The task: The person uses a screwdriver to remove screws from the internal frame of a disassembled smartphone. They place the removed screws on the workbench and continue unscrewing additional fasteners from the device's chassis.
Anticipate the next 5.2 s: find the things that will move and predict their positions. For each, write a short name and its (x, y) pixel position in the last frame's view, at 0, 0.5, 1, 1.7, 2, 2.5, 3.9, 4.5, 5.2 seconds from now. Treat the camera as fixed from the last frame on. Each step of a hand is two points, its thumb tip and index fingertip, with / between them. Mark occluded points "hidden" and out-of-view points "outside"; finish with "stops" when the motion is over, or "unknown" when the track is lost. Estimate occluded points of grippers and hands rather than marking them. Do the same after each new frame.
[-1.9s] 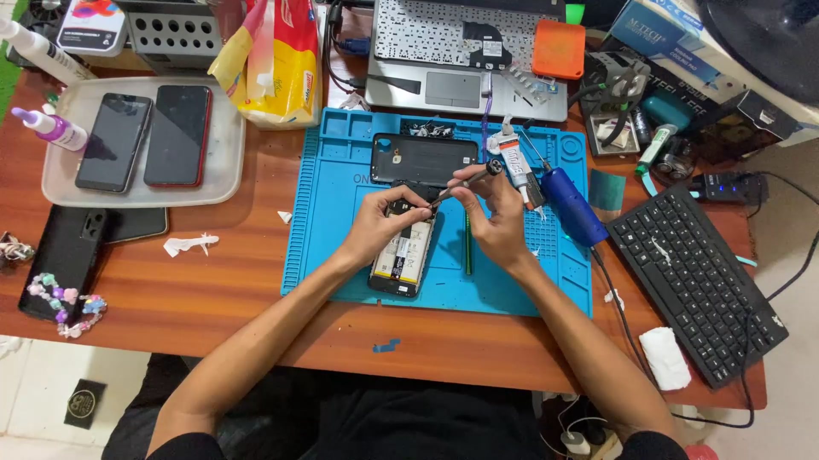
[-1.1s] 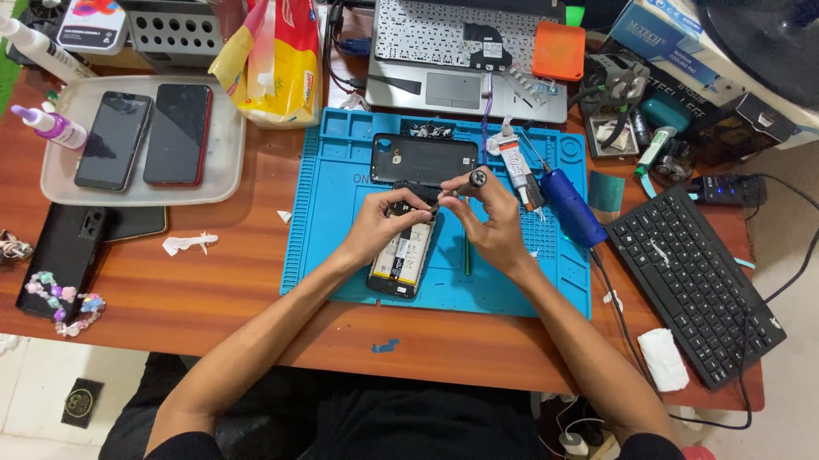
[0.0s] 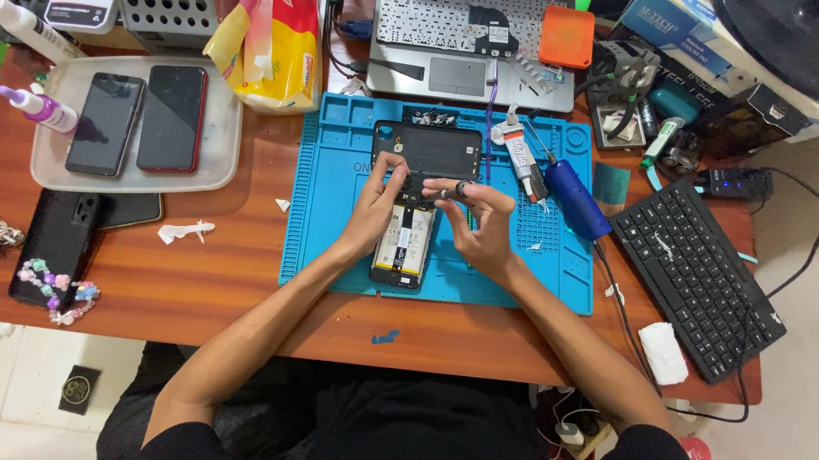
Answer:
precision screwdriver: (447, 193) (443, 199) (454, 195) (448, 185) (467, 169) (471, 170) (463, 178) (448, 176) (438, 157)
left hand: (405, 165)/(416, 176) (406, 172)/(414, 181) (409, 174)/(415, 182) (418, 181)/(423, 185) (424, 187)/(429, 190) (427, 190)/(432, 195) (428, 207)/(428, 164) (429, 207)/(429, 163) (426, 200)/(420, 156)
right hand: (443, 203)/(470, 181) (436, 208)/(462, 197) (450, 195)/(474, 191) (450, 191)/(461, 179) (486, 167)/(515, 151) (492, 166)/(523, 154) (473, 183)/(497, 174) (450, 177)/(475, 171) (450, 149)/(457, 136)

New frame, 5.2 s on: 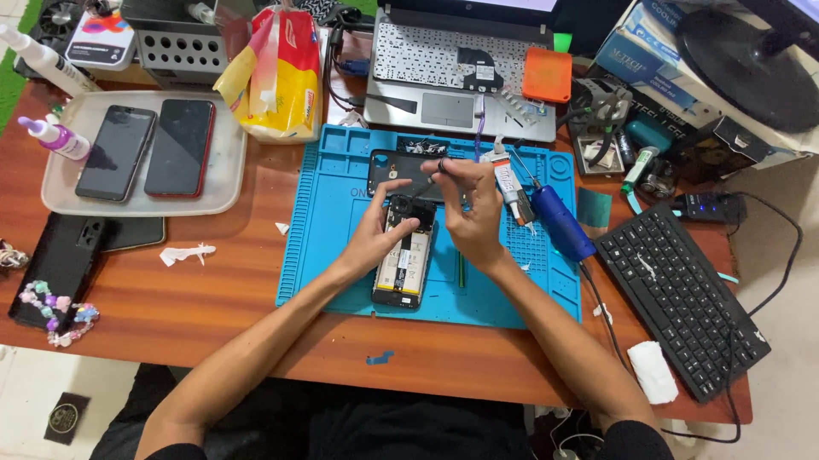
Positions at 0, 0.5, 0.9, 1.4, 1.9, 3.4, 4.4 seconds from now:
precision screwdriver: (429, 183) (429, 183) (463, 153) (457, 176) (469, 179) (449, 171) (444, 169)
opened smartphone with exposed battery: (404, 254) (405, 255) (404, 257) (404, 255) (402, 254) (386, 236) (391, 238)
black phone back cover: (420, 175) (420, 175) (420, 175) (419, 174) (433, 176) (442, 180) (442, 180)
left hand: (419, 223)/(412, 183) (418, 221)/(411, 180) (415, 219)/(409, 181) (414, 223)/(413, 184) (410, 221)/(413, 182) (390, 207)/(407, 205) (416, 217)/(415, 207)
right hand: (440, 176)/(446, 164) (430, 180)/(442, 167) (463, 151)/(473, 127) (442, 209)/(442, 156) (460, 207)/(456, 151) (450, 167)/(443, 158) (447, 156)/(448, 148)

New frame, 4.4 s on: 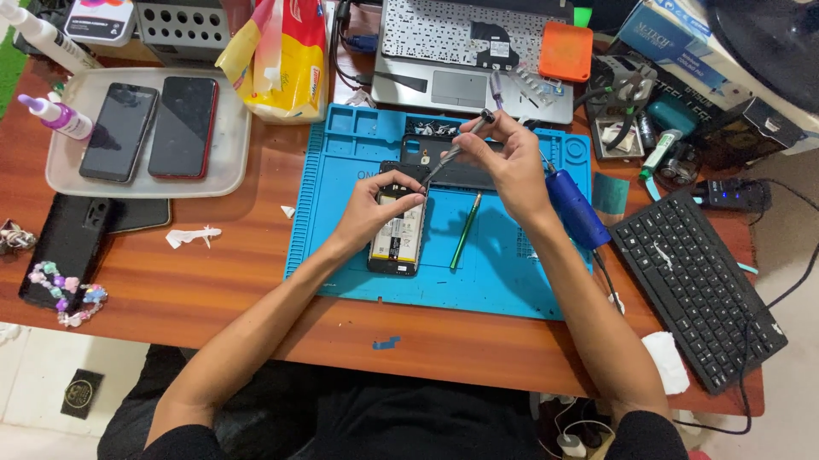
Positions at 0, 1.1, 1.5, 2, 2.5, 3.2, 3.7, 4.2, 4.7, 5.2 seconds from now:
precision screwdriver: (454, 151) (453, 153) (453, 154) (451, 152) (455, 152) (453, 153) (460, 147) (455, 154) (453, 155) (440, 171)
left hand: (425, 201)/(424, 191) (422, 198)/(423, 193) (420, 195)/(420, 193) (420, 194)/(419, 192) (422, 197)/(419, 192) (409, 182)/(415, 188) (409, 183)/(413, 190) (414, 187)/(416, 195) stops
right hand: (458, 136)/(458, 128) (457, 138)/(457, 131) (456, 140)/(457, 132) (454, 143)/(453, 135) (451, 143)/(462, 141) (456, 142)/(464, 135) (470, 132)/(477, 125) (462, 139)/(469, 130) (457, 144)/(464, 131) (439, 163)/(456, 141)

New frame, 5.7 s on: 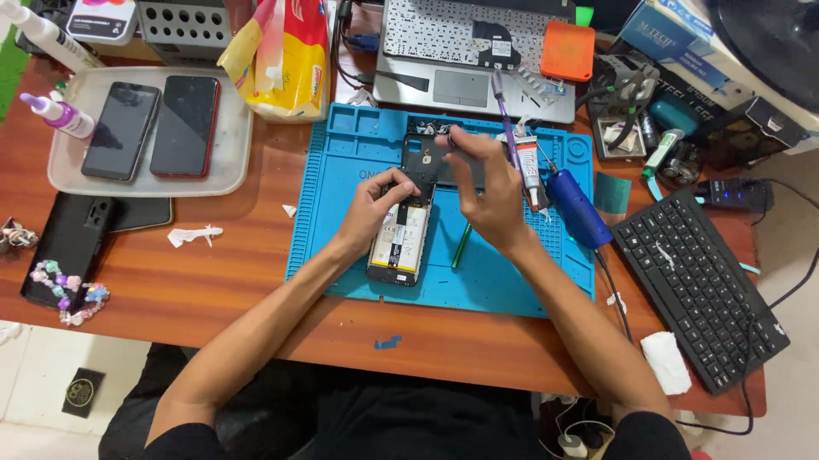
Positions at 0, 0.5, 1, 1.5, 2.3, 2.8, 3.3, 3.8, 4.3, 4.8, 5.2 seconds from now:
right hand: (448, 157)/(450, 133) (446, 156)/(452, 138) (448, 156)/(454, 139) (445, 159)/(452, 144) (446, 162)/(459, 152) (454, 159)/(465, 152) (448, 158)/(450, 146) (448, 163)/(459, 146) (449, 163)/(461, 152) (451, 160)/(461, 152) (435, 166)/(453, 153)

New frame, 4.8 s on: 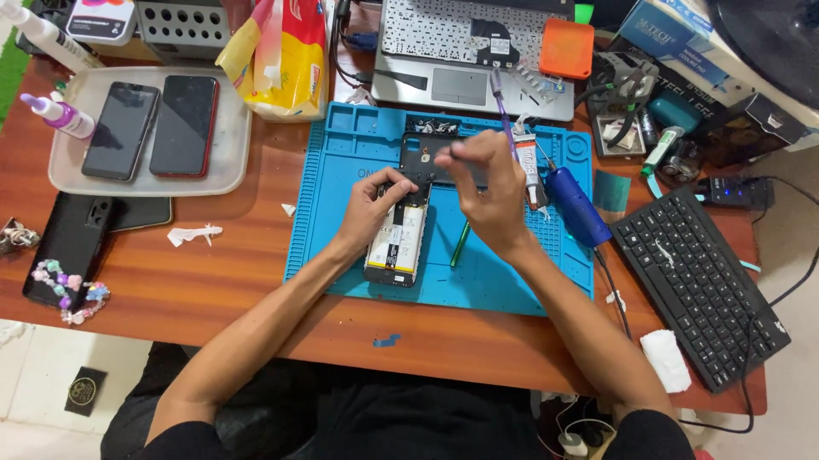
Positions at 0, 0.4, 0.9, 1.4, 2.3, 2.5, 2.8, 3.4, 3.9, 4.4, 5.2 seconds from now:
right hand: (448, 158)/(458, 149) (432, 164)/(450, 151) (435, 165)/(457, 153) (447, 159)/(456, 149) (444, 161)/(459, 155) (442, 157)/(451, 130) (465, 145)/(476, 118) (448, 159)/(456, 138) (447, 164)/(459, 149) (444, 156)/(445, 142) (438, 163)/(446, 156)

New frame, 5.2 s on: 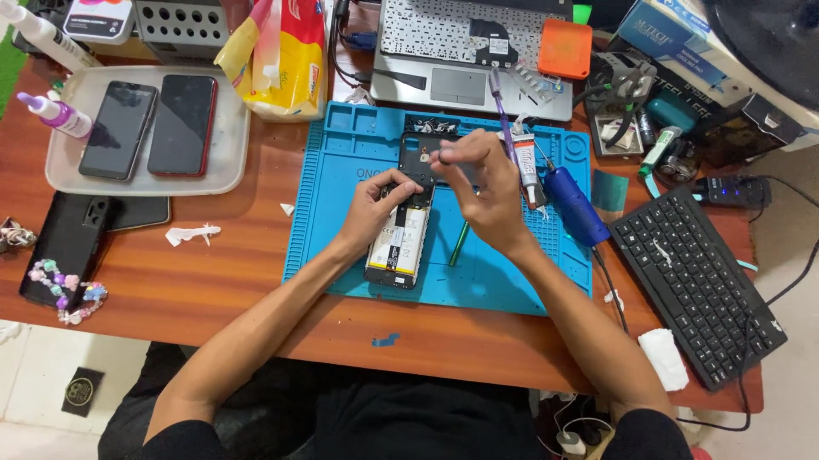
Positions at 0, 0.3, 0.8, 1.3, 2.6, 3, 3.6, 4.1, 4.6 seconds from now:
precision screwdriver: (438, 167) (437, 166) (437, 168) (456, 152) (453, 153) (475, 159) (432, 184) (433, 184) (436, 176)
right hand: (437, 163)/(445, 155) (445, 160)/(446, 152) (445, 162)/(450, 152) (475, 136)/(486, 122) (471, 136)/(486, 118) (474, 123)/(491, 97) (428, 186)/(425, 180) (432, 189)/(434, 183) (438, 185)/(437, 179)

